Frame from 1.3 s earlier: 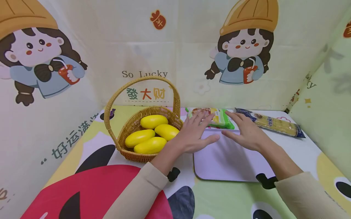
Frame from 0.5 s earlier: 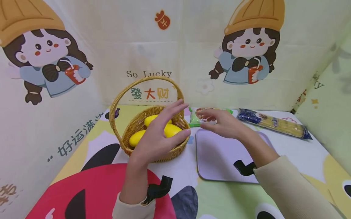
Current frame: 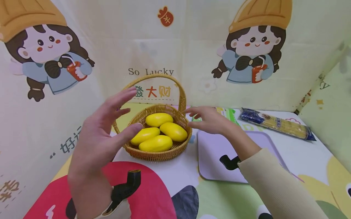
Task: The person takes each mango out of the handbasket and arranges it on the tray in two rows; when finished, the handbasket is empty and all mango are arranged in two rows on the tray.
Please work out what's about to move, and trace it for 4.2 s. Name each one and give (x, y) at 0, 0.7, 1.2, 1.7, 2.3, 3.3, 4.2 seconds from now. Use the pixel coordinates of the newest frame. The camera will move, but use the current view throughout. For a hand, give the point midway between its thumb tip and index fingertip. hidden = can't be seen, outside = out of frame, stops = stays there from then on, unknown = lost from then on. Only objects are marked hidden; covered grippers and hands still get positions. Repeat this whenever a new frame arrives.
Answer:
yellow mango: (173, 131) (173, 131) (173, 131) (173, 131) (173, 131) (175, 127) (189, 119)
left hand: (135, 109) (102, 106) (114, 120) (125, 134) (129, 138) stops
right hand: (185, 120) (171, 119) (167, 120) (163, 122) (165, 127) (165, 128) (182, 117)

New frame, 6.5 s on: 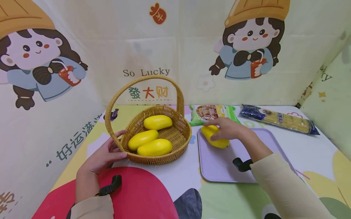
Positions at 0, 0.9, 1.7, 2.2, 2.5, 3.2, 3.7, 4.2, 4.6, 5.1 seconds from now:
yellow mango: (155, 148) (155, 148) (155, 148) (155, 148) (155, 148) (155, 148) (156, 148) (156, 148) (157, 144) (160, 136)
right hand: (207, 134) (202, 128) (176, 122) (159, 128) (150, 133) (144, 142) (149, 149) (150, 148) (149, 141) (154, 133)

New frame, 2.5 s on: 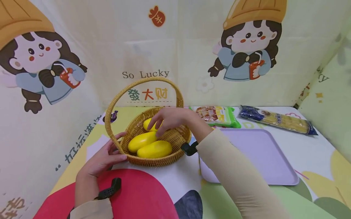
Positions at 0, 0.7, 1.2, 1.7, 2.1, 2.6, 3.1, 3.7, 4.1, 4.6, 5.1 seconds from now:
yellow mango: (155, 150) (155, 150) (156, 150) (156, 149) (157, 146) (160, 138) (170, 130) (186, 124) (195, 123) (207, 127) (215, 135)
right hand: (150, 134) (144, 144) (149, 150) (149, 149) (149, 143) (154, 135) (165, 127) (183, 119) (194, 119) (206, 123) (215, 132)

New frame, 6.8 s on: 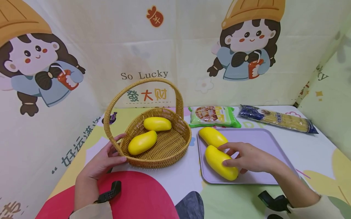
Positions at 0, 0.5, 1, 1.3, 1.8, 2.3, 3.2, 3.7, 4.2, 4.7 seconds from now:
yellow mango: (222, 163) (221, 164) (222, 164) (220, 163) (217, 166) (214, 165) stops
right hand: (222, 159) (221, 160) (224, 159) (224, 158) (224, 163) (224, 162) (194, 142) (179, 132) (167, 124) (158, 119)

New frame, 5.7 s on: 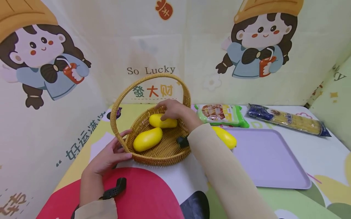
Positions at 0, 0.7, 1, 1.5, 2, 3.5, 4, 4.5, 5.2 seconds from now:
yellow mango: (163, 120) (164, 120) (164, 119) (165, 118) (168, 120) (196, 124) (209, 124) (224, 123) (246, 126)
right hand: (157, 114) (158, 120) (157, 117) (158, 114) (161, 115) (189, 118) (203, 118) (216, 118) (242, 122)

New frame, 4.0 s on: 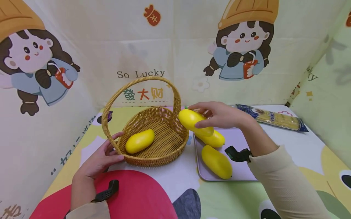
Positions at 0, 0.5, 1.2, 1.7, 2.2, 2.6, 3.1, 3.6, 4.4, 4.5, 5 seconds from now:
yellow mango: (196, 123) (210, 121) (231, 124) (241, 128) (245, 132) (246, 134) (246, 135) (244, 135) (240, 134) stops
right hand: (192, 118) (204, 117) (228, 120) (238, 124) (242, 128) (243, 131) (243, 131) (242, 130) (214, 117) (209, 116) (181, 119)

